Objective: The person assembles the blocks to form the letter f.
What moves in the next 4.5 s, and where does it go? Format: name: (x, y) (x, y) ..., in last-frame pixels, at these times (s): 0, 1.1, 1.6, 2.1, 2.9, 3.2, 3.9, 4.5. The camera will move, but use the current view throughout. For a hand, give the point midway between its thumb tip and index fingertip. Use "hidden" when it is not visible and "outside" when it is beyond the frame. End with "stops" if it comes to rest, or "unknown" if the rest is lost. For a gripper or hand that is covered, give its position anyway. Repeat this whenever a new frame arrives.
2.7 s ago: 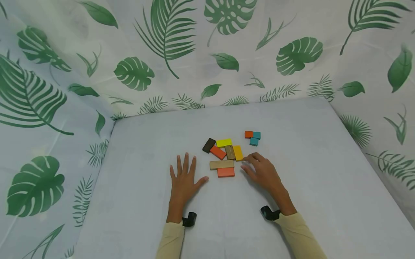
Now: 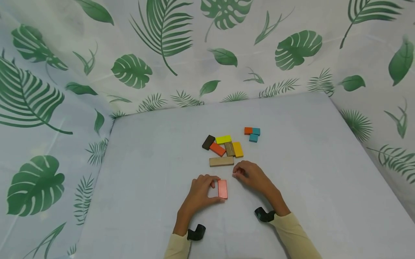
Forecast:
long light wooden block: (222, 161) (222, 161) (222, 161) (221, 161) (227, 150) (234, 146) (229, 155) (222, 162)
short brown wood-grain block: (230, 149) (230, 149) (230, 149) (230, 149) (236, 141) (241, 139) stops
red-orange rectangular block: (218, 149) (218, 149) (218, 149) (218, 149) (223, 138) (227, 133) stops
bright yellow block: (223, 140) (223, 140) (223, 140) (223, 140) (227, 132) (228, 127) stops
golden yellow block: (238, 149) (238, 149) (238, 149) (238, 149) (244, 139) (249, 138) stops
right hand: (240, 174) (241, 169) (235, 161) (232, 161) (236, 153) (241, 145) (233, 153) (229, 160)

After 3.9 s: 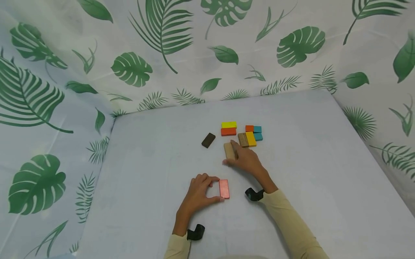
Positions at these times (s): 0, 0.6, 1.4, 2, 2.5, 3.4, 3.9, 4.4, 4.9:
long light wooden block: (230, 153) (224, 161) (223, 166) stops
right hand: (234, 151) (230, 158) (230, 164) (229, 165) (229, 165) (229, 165) (229, 165) (229, 162) (230, 160)

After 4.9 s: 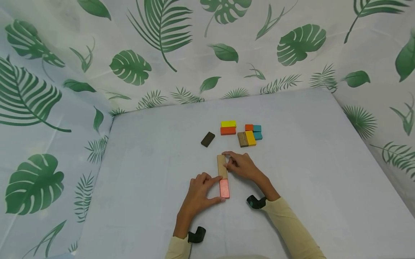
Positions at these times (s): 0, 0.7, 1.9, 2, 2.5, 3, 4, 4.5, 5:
short brown wood-grain block: (243, 139) (243, 139) (243, 139) (243, 139) (243, 135) (245, 133) (234, 144) (233, 145) (231, 145)
golden yellow block: (251, 138) (251, 138) (251, 138) (251, 138) (250, 129) (250, 126) (253, 129) stops
small teal square block: (258, 135) (258, 135) (258, 135) (258, 135) (264, 134) stops
right hand: (230, 159) (230, 159) (232, 155) (236, 150) (250, 136) (254, 135) (239, 144) stops

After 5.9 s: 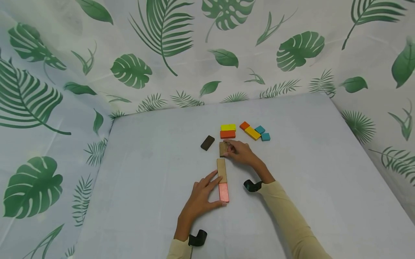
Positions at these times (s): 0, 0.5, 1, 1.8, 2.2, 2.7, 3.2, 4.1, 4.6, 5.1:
right hand: (231, 148) (228, 149) (228, 150) (227, 151) (227, 151) (228, 150) (227, 151) (230, 146) (235, 135) (231, 134)

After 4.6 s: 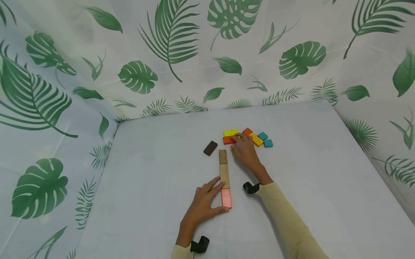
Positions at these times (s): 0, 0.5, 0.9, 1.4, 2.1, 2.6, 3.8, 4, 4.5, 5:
red-orange rectangular block: (230, 140) (228, 140) (225, 138) (231, 138) (239, 137) hidden (233, 152) stops
bright yellow block: (231, 132) (228, 132) (228, 129) (234, 125) stops
right hand: (237, 141) (233, 140) (230, 138) (238, 135) (217, 149) (228, 137) (235, 153) stops

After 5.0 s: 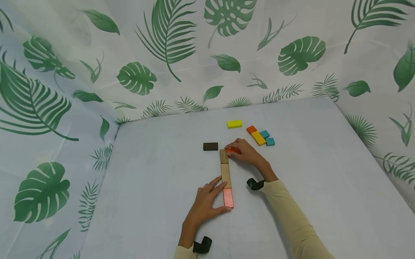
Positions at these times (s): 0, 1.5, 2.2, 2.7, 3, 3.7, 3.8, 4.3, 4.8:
left hand: (236, 194) (236, 195) (236, 195) (233, 191) (231, 187) (212, 149) (214, 147) (216, 148) (215, 151)
right hand: (233, 152) (234, 151) (234, 151) (238, 149) (239, 152) (235, 179) (233, 181) unknown

